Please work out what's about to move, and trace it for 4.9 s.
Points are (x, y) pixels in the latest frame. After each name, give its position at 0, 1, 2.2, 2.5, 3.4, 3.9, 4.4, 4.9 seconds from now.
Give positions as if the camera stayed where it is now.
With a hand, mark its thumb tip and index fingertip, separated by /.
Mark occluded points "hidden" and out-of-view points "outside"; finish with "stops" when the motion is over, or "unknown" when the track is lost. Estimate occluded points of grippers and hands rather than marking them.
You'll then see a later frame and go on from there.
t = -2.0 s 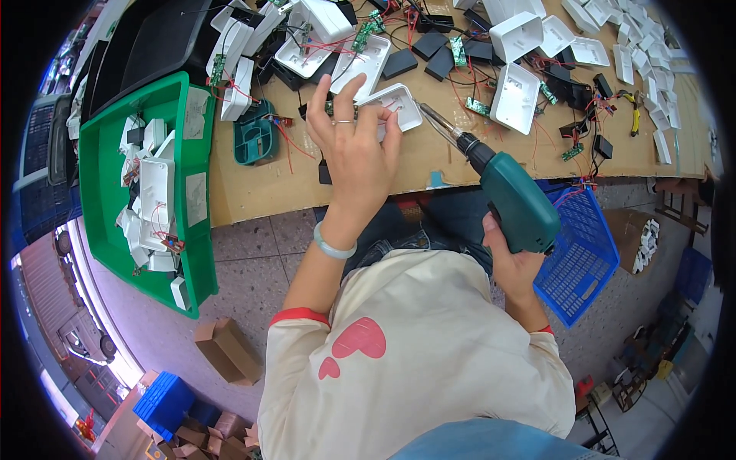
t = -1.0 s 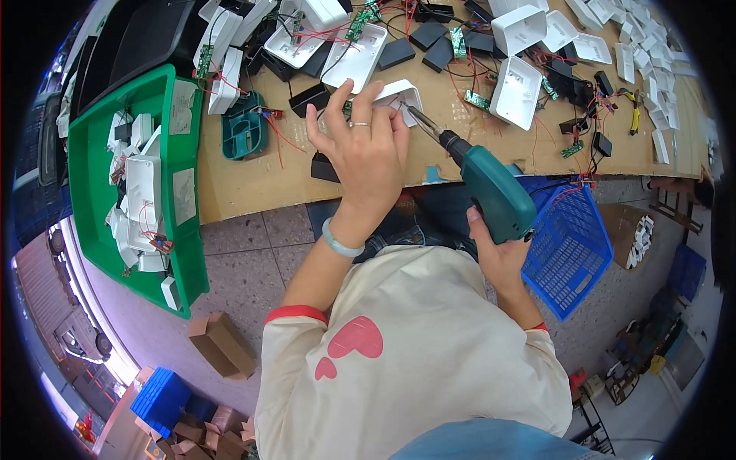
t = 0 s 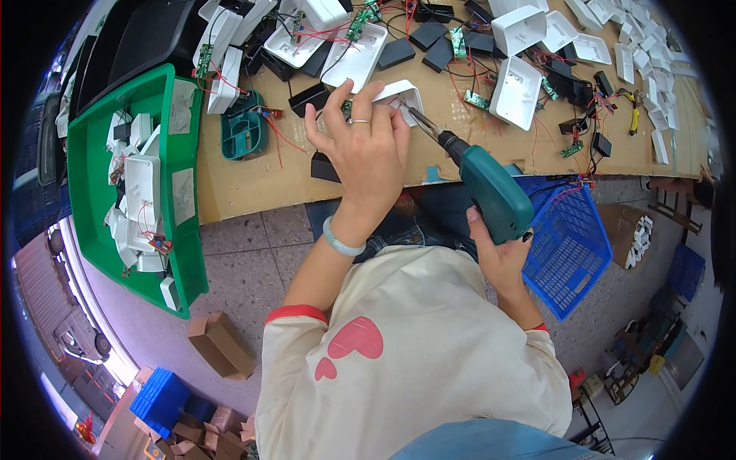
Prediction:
teal soldering gun: (495, 190) (506, 194) (572, 181) (600, 179) (608, 136) (615, 90) (673, 114) (689, 135)
white plastic housing with wired circuit board: hidden (396, 106) (390, 108) (393, 110) (396, 119) (374, 108) (373, 112) (379, 112)
right hand: (470, 212)/(476, 201) (478, 219)/(486, 204) (532, 194)/(540, 171) (559, 187)/(563, 171) (573, 144)/(576, 128) (633, 124)/(588, 76) (672, 138)/(653, 86) (682, 164)/(664, 94)

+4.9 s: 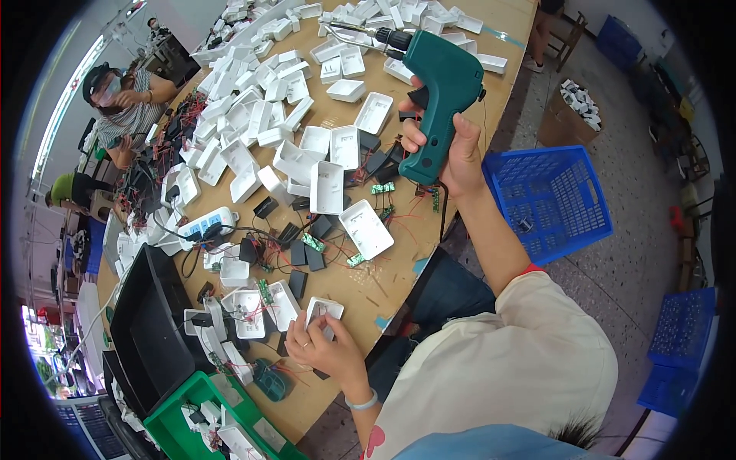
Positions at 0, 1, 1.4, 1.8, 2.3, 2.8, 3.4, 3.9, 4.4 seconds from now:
teal soldering gun: (446, 71) (433, 60) (436, 127) (434, 114) (444, 119) (439, 122) (412, 48) (454, 38) (455, 42)
right hand: (464, 107)/(409, 80) (413, 120)/(405, 79) (430, 199)/(411, 142) (431, 190)/(407, 135) (441, 195)/(422, 136) (439, 200)/(418, 139) (415, 87)/(390, 63) (450, 85)/(425, 42) (450, 105)/(418, 50)

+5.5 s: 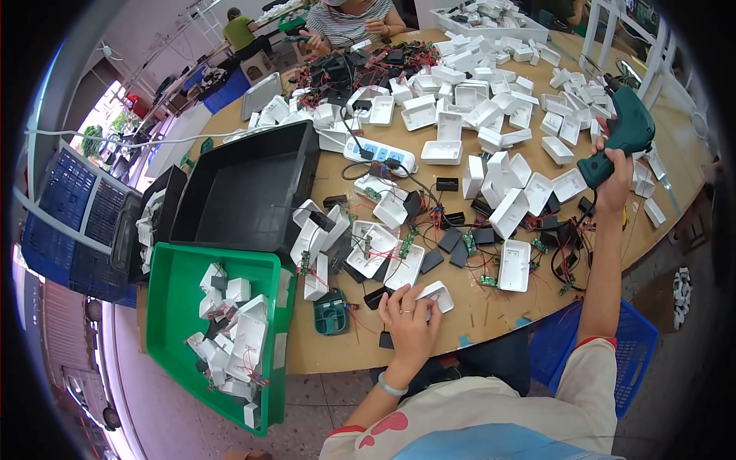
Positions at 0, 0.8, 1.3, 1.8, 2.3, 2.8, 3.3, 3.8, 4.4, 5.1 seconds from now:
teal soldering gun: (631, 121) (635, 231) (610, 247) (599, 250) (622, 257) (623, 232) (627, 230) (624, 227) (646, 242) (622, 228)
left hand: (433, 305)/(430, 305) (432, 304)/(429, 305) (432, 303)/(428, 304) (433, 305)/(429, 304) (354, 201)/(341, 194) (358, 152)/(350, 154) (359, 167)/(352, 164) (361, 164)/(354, 161) (365, 120)/(323, 86) (391, 327)/(389, 315)
right hand: (610, 147)/(609, 119) (605, 272)/(611, 227) (581, 290)/(585, 245) (566, 294)/(573, 251) (590, 292)/(597, 255) (600, 266)/(602, 237) (604, 263)/(606, 234) (599, 261)/(601, 229) (617, 273)/(621, 238) (636, 251)/(598, 218)

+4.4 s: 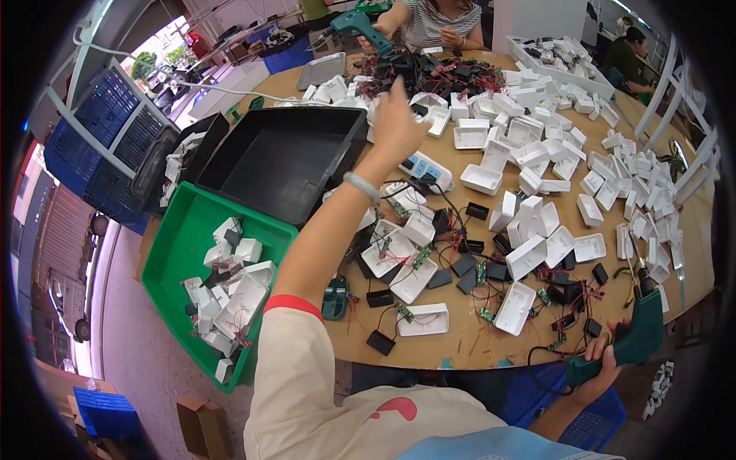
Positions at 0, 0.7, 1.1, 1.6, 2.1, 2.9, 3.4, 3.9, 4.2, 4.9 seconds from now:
teal soldering gun: (644, 327) (627, 305) (627, 304) (624, 323) (537, 385) (506, 389) (508, 387) (539, 376) (542, 368) (549, 373)
white plastic housing with wired circuit board: (423, 320) (426, 316) (425, 316) (431, 315) (433, 313) (435, 310) (435, 310) (224, 252) (233, 236) (243, 250)
white plastic housing with wired circuit board: (336, 256) (336, 256) (336, 256) (336, 256) (336, 256) (336, 256) (336, 256) (336, 256) (336, 256) (363, 262)
white plastic housing with wires: (338, 223) (338, 223) (338, 223) (338, 223) (338, 223) (338, 223) (338, 223) (338, 223) (338, 223) (363, 196)
left hand: (426, 126)/(397, 82) (389, 325)/(391, 313) (411, 326)/(416, 316) (415, 330)/(417, 318) (418, 323)/(421, 315) (431, 319)/(427, 317) (429, 313)/(426, 310) (207, 245)/(215, 225) (223, 227)/(212, 226) (356, 187)/(361, 188)
right hand: (608, 346)/(623, 315) (633, 332)/(609, 289) (629, 334)/(605, 290) (619, 357)/(598, 302) (499, 401)/(514, 373) (475, 407)/(483, 384) (477, 406)/(485, 383) (509, 393)/(518, 370) (512, 384)/(522, 360) (516, 388)/(528, 364)

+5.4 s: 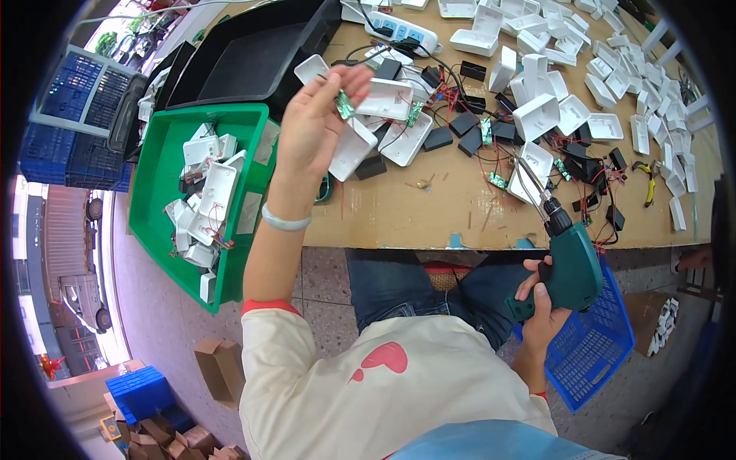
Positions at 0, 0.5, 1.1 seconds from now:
teal soldering gun: (573, 264) (568, 260) (563, 250)
white plastic housing with wired circuit board: (352, 149) (372, 168) (376, 186)
left hand: (334, 74)/(348, 72) (412, 176)/(406, 159) (407, 208)/(395, 182)
right hand: (537, 283)/(548, 253) (533, 281)/(542, 249) (531, 269)/(541, 239)

